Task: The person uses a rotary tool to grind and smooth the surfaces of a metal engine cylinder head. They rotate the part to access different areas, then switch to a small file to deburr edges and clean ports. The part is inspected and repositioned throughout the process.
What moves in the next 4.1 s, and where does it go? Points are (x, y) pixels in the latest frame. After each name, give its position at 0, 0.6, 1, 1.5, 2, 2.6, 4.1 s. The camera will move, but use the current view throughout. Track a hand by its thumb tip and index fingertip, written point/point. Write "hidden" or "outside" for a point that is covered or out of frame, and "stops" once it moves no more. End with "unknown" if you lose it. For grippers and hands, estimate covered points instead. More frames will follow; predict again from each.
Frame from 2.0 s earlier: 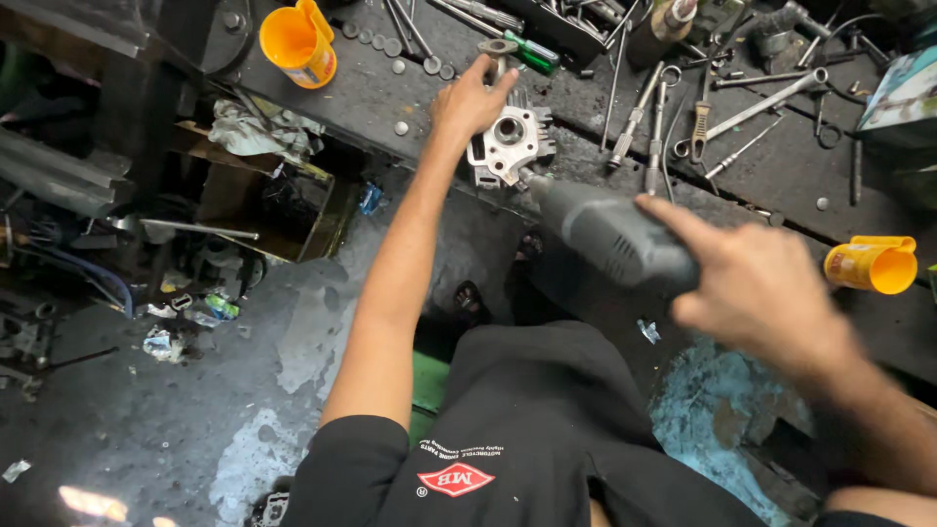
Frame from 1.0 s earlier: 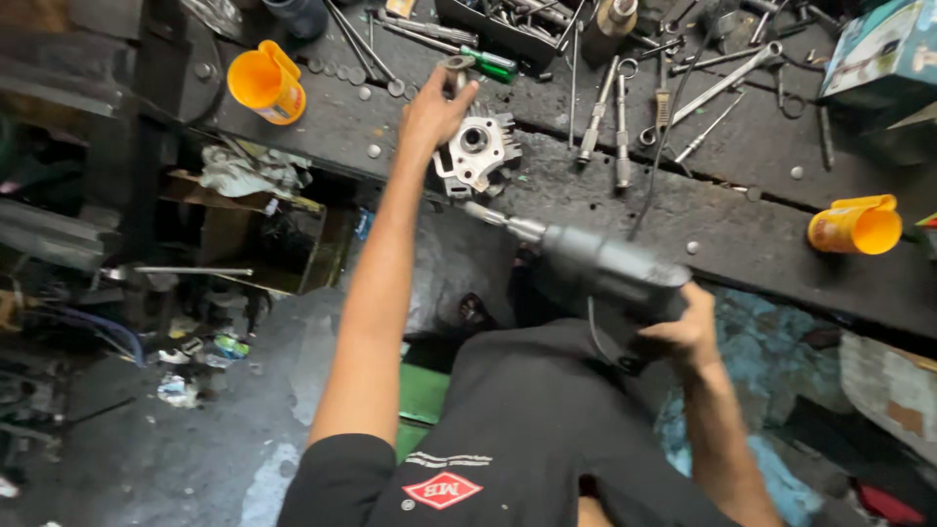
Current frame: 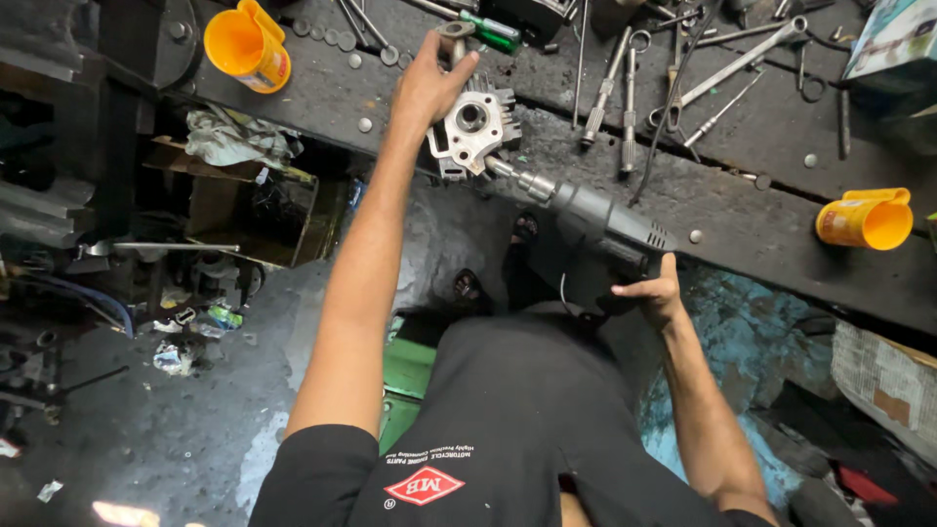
gray electric drill with grinding bit: (605, 227) (567, 239) (553, 250) (547, 260) (537, 273) (530, 280) (637, 172)
left hand: (476, 58)/(447, 48) (477, 52)/(448, 37) (480, 52)/(451, 36) (481, 46)/(452, 21) (482, 52)/(454, 36) (479, 54)/(452, 44) (474, 52)/(453, 50)
right hand: (619, 293)/(616, 248) (568, 299)/(579, 263) (550, 304)/(566, 277) (532, 312)/(569, 270) (527, 317)/(567, 277) (534, 317)/(566, 283) (678, 243)/(666, 201)

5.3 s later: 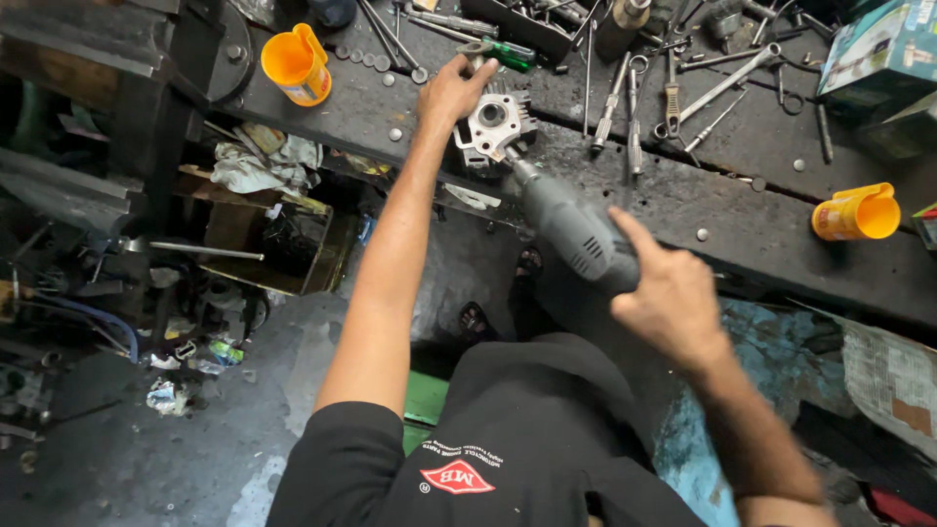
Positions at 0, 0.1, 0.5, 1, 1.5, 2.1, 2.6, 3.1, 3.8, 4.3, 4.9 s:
gray electric drill with grinding bit: (572, 228) (595, 209) (597, 133) (683, 232) (608, 240) (580, 249) (581, 245) (605, 146) (592, 201) (529, 165) (531, 173)
metal cylinder head with intake pipe: (493, 127) (497, 129) (496, 131) (494, 130) (490, 131) (488, 132) (492, 132) (496, 144) (518, 161) (493, 167) (485, 170)
left hand: (496, 66)/(471, 77) (497, 67)/(472, 77) (499, 67)/(474, 68) (496, 67)/(469, 77) (495, 67)/(469, 78) (492, 65)/(465, 77) (490, 69)/(464, 81) (501, 76)/(468, 76) (470, 141)/(452, 140) (482, 156)/(460, 143) (478, 161)/(461, 147)
right hand: (633, 294)/(618, 209) (658, 260)/(631, 180) (683, 146)/(640, 113) (720, 298)/(722, 232) (636, 292)/(640, 245) (596, 286)/(609, 236) (626, 292)/(625, 219) (692, 166)/(648, 113) (628, 260)/(641, 202) (566, 231)/(543, 173) (576, 246)/(570, 166)

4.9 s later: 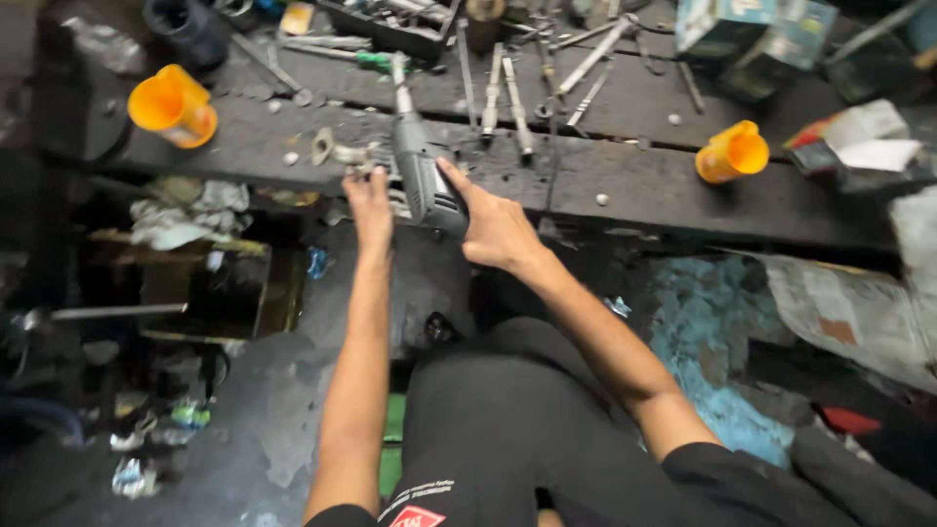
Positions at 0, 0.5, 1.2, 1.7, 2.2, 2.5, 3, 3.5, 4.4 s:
gray electric drill with grinding bit: (425, 173) (600, 174) (625, 149) stops
metal cylinder head with intake pipe: (389, 179) (417, 169) (412, 173) (444, 171) (410, 113) (387, 144) (411, 273) (434, 321) (441, 191)
left hand: (379, 172)/(362, 162) (380, 172)/(346, 158) (360, 170)/(344, 155) (404, 129)/(402, 121) (443, 107)/(399, 74) (399, 123)/(356, 110) (370, 244)/(386, 225) (428, 284)/(449, 273) (365, 151)/(397, 126)
right hand: (476, 233)/(448, 157) (590, 244)/(621, 197) (600, 212)/(626, 145) (535, 204)/(538, 176) (546, 213)/(541, 195) (537, 224)/(531, 208) (483, 286)/(476, 222) (426, 354)/(423, 264) (511, 207)/(512, 161)

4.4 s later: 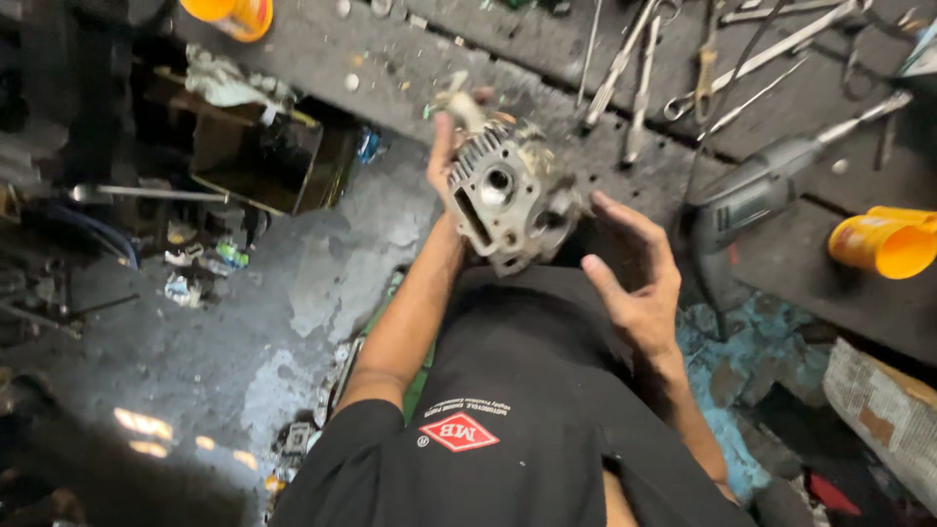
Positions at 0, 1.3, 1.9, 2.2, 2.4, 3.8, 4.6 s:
metal cylinder head with intake pipe: (512, 193) (507, 94) (504, 98) (490, 69) (469, 44) (440, 54) (442, 56)
left hand: (439, 119)/(486, 97) (444, 160)/(445, 112) (401, 19)/outside (494, 122)/(455, 40) (464, 97)/(420, 9) (417, 106)/(411, 21) (416, 107)/(412, 21)
right hand: (585, 263)/(608, 213) (590, 90)/(580, 73) (562, 132)/(573, 98) (532, 113)/(544, 71) (563, 106)/(580, 81) (518, 78)/(516, 59) (515, 59)/(516, 42)

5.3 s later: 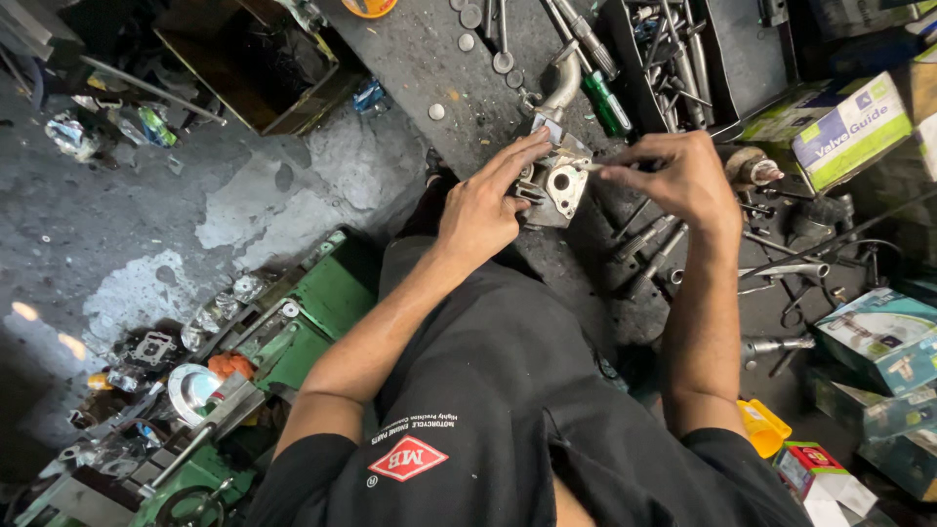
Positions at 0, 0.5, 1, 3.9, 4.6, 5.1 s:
metal cylinder head with intake pipe: (553, 181) (553, 183) (554, 182) (562, 160) (556, 168) (558, 170)
small flat metal file: (590, 168) (580, 178) (574, 187) hidden (601, 177) (595, 174)
left hand: (504, 203)/(550, 142) (506, 207)/(549, 143) (507, 204)/(548, 143) (538, 178)/(554, 95) (524, 195)/(546, 111) (522, 195)/(541, 107)
right hand: (605, 189)/(613, 177) (595, 192)/(597, 177) (585, 193)/(591, 176) unknown

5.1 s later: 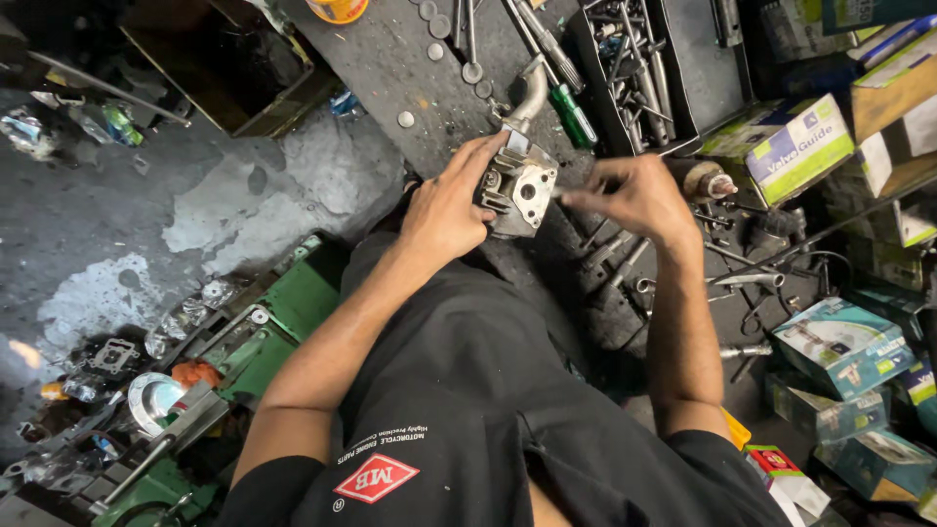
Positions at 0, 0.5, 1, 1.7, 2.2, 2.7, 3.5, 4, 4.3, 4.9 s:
metal cylinder head with intake pipe: (520, 190) (517, 190) (519, 189) (537, 179) (557, 160) (561, 163) (518, 184) stops
small flat metal file: (558, 193) (550, 200) (559, 186) (582, 194) (610, 187) (591, 191) (556, 202) (566, 181) (563, 175) (568, 186)
left hand: (486, 214)/(503, 129) (487, 214)/(505, 131) (486, 214)/(501, 131) (514, 196)/(552, 161) (542, 173)/(560, 116) (551, 176)/(570, 116) (490, 207)/(515, 145) stops
right hand: (568, 196)/(588, 190) (568, 205)/(585, 193) (570, 200)/(591, 191) (597, 194)/(611, 190) (616, 196)/(632, 197) (608, 190)/(624, 193) (574, 209)/(587, 201) (575, 196)/(592, 182) (576, 185)/(595, 171) (568, 188)/(576, 175)

